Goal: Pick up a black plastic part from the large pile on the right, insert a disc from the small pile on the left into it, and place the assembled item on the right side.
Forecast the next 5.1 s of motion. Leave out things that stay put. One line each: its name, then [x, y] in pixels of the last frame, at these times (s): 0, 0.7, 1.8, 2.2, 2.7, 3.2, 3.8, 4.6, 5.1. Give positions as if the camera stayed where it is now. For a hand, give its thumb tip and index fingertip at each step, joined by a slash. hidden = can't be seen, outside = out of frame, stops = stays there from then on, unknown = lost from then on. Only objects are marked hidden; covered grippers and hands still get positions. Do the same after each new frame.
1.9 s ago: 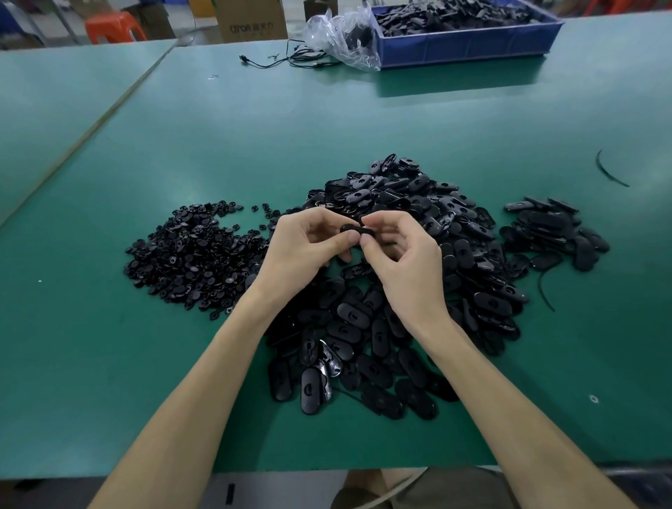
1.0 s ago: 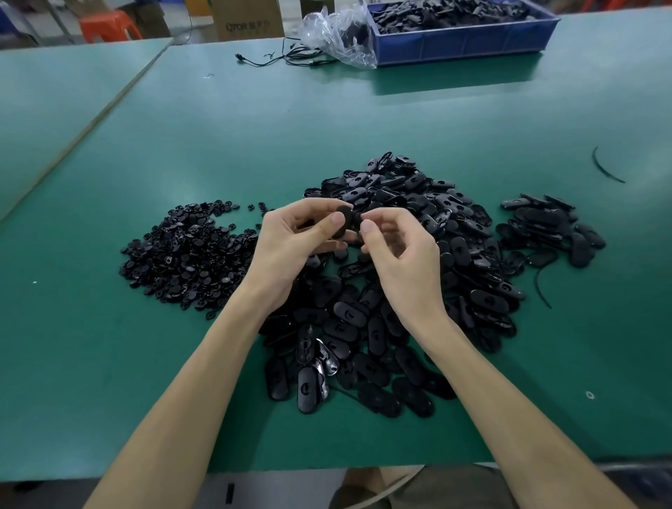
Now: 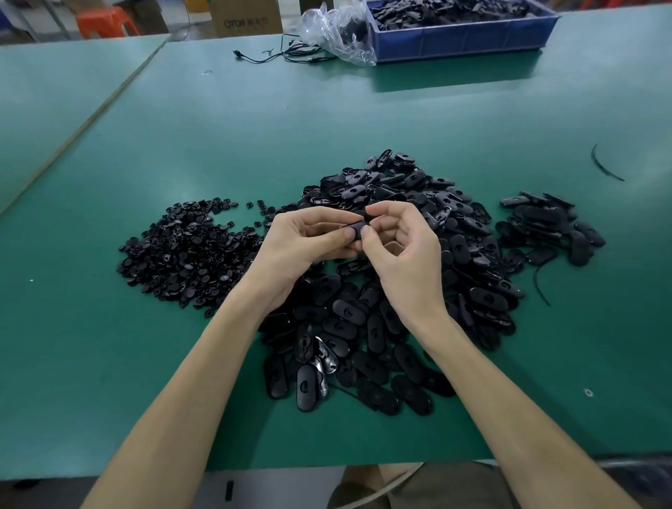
black oval plastic part: [357, 229] [354, 236] [406, 192] [538, 218] [530, 221] stops
left hand: [349, 236]/[356, 225] [347, 241]/[357, 233] [393, 197]/[401, 181] [516, 219]/[519, 214] [448, 170]/[479, 145] [259, 210]/[264, 202] [271, 215]/[274, 213] [261, 211]/[266, 209] [261, 206]/[267, 202]
right hand: [365, 229]/[369, 213] [356, 240]/[360, 225] [357, 243]/[358, 235] [350, 248]/[351, 229] [358, 263]/[351, 247] [352, 250]/[354, 230] [360, 251]/[353, 236] [331, 261]/[328, 235] [337, 261]/[339, 250]

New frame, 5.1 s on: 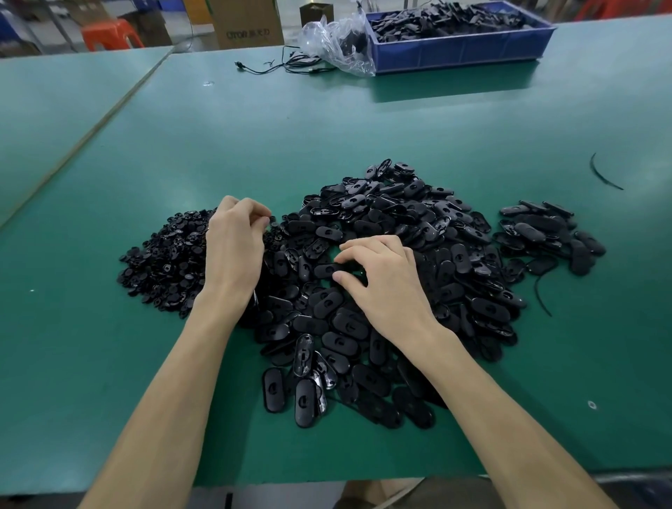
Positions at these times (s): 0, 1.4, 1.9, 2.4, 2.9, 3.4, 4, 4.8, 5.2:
black oval plastic part: [336, 271] [345, 243] [349, 243] [354, 237] [350, 237] [348, 238] [349, 229] [352, 242] [350, 242]
small black disc: [272, 219] [334, 225] [332, 219] hidden hidden hidden hidden hidden hidden
left hand: [261, 216]/[267, 213] [334, 230]/[332, 210] [332, 224]/[330, 207] [349, 246]/[348, 225] [350, 247]/[350, 228] [347, 244]/[344, 226] [348, 232]/[345, 220] [348, 246]/[353, 234] [345, 248]/[352, 232]
right hand: [337, 272]/[339, 260] [354, 243]/[356, 228] [359, 243]/[358, 232] [367, 237]/[365, 228] [361, 243]/[358, 233] [359, 243]/[354, 235] [343, 246]/[358, 248] [359, 237]/[357, 242] [360, 237]/[363, 237]

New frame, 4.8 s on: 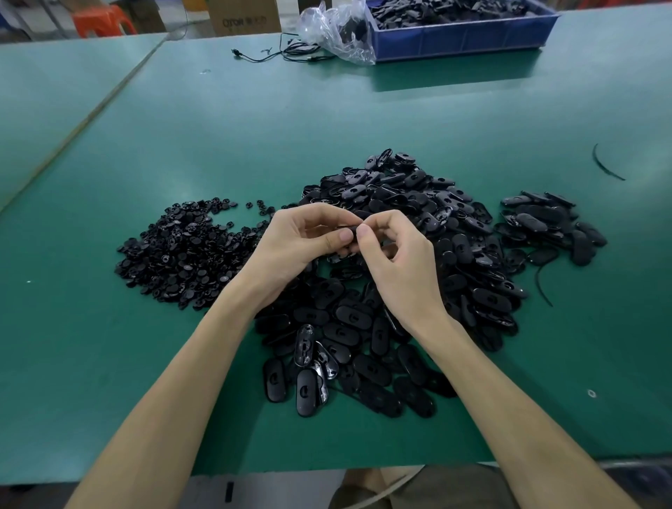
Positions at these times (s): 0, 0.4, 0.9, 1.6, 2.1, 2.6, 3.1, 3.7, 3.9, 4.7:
black oval plastic part: [354, 231] [352, 231] [343, 238] [349, 237] [352, 237] [350, 222] [502, 205] [529, 221] stops
left hand: [349, 236]/[354, 224] [347, 238]/[353, 222] [337, 244]/[351, 236] [343, 243]/[352, 232] [347, 243]/[355, 228] [340, 229]/[348, 218] [489, 203]/[491, 196] [514, 215]/[523, 195] [462, 174]/[477, 162] [269, 211]/[265, 204]
right hand: [360, 227]/[359, 232] [361, 227]/[365, 226] [351, 238]/[358, 232] [357, 237]/[361, 236] [360, 235]/[364, 233] [362, 229]/[362, 218] [359, 259]/[357, 257] [345, 253]/[344, 241] [348, 263]/[347, 241] [343, 251]/[339, 250]

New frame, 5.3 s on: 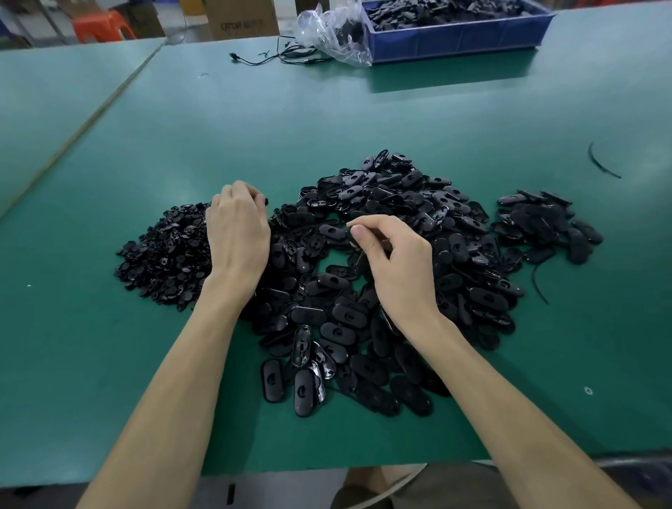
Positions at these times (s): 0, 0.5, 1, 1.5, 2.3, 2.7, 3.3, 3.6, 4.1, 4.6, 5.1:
black oval plastic part: [370, 237] [371, 224] [372, 224] [366, 222] [376, 221] [367, 222] [365, 216] [368, 216] [362, 218] [356, 218] [349, 214]
small black disc: [266, 202] [306, 209] [352, 217] [354, 214] hidden hidden hidden hidden hidden hidden hidden
left hand: [257, 193]/[254, 198] [347, 220]/[349, 226] [346, 219]/[349, 224] [347, 216]/[349, 220] [349, 221]/[353, 220] [355, 219]/[359, 217] [346, 210]/[349, 210] [354, 220]/[351, 212] [355, 222]/[347, 212] [353, 221]/[346, 208] [350, 216]/[345, 217]
right hand: [357, 229]/[350, 224] [367, 236]/[370, 205] [369, 236]/[370, 204] [365, 232]/[367, 201] [377, 227]/[383, 210] [371, 218]/[375, 214] [381, 217]/[387, 211] [381, 220]/[385, 212] [371, 226]/[376, 220] [369, 227]/[373, 220] [363, 224]/[368, 224]

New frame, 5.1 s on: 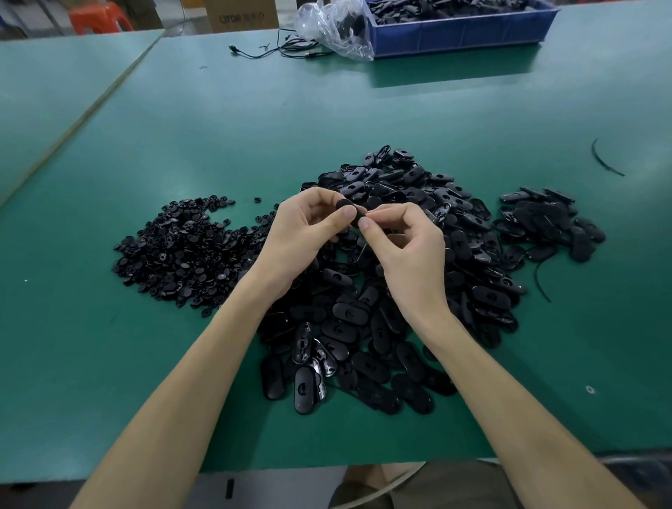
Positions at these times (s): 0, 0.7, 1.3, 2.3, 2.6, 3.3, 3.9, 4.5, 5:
black oval plastic part: [351, 210] [354, 219] [354, 226] [352, 232] [351, 230] [357, 229] [389, 184] [537, 208] [527, 223]
left hand: [351, 212]/[347, 213] [362, 229]/[359, 216] [352, 232]/[361, 226] [348, 233]/[359, 228] [347, 233]/[358, 230] [351, 233]/[359, 221] [376, 186]/[378, 176] [512, 201]/[518, 196] [348, 158]/[375, 145]
right hand: [365, 221]/[370, 220] [373, 214]/[369, 209] [367, 221]/[367, 218] [361, 226]/[360, 221] [363, 226]/[361, 222] [370, 221]/[368, 220] [362, 233]/[368, 205] unknown

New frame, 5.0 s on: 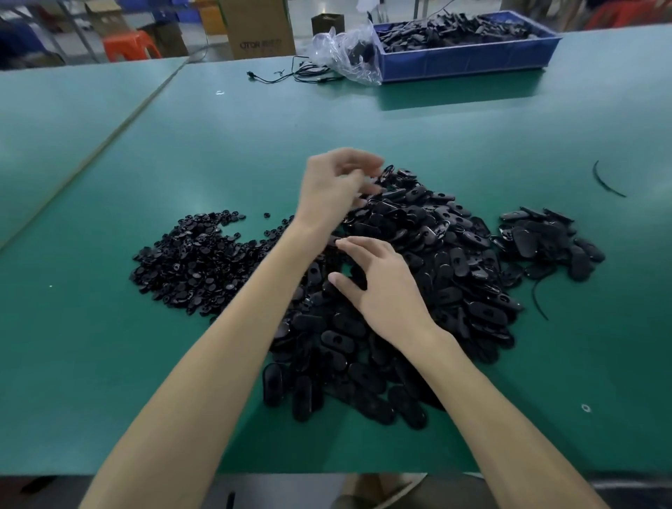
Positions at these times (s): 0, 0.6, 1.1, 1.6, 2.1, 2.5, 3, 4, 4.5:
black oval plastic part: hidden hidden [353, 261] [354, 259] [354, 244] [357, 239] [357, 237] [356, 238] [359, 243]
small black disc: hidden hidden hidden [326, 232] [333, 229] [336, 226] [338, 226] [341, 224] [354, 239]
left hand: [352, 179]/[376, 167] [279, 228]/[283, 224] [277, 215]/[276, 214] [320, 238]/[326, 230] [325, 232]/[329, 227] [328, 230]/[331, 223] [334, 232]/[337, 220] [332, 229]/[337, 221] [345, 238]/[350, 234]
right hand: [336, 269]/[340, 239] [344, 270]/[335, 245] [352, 268]/[346, 254] [356, 262]/[361, 251] [356, 253]/[358, 238] [362, 250]/[361, 233] [362, 249]/[363, 231] [362, 251]/[363, 233] [364, 242]/[357, 227]

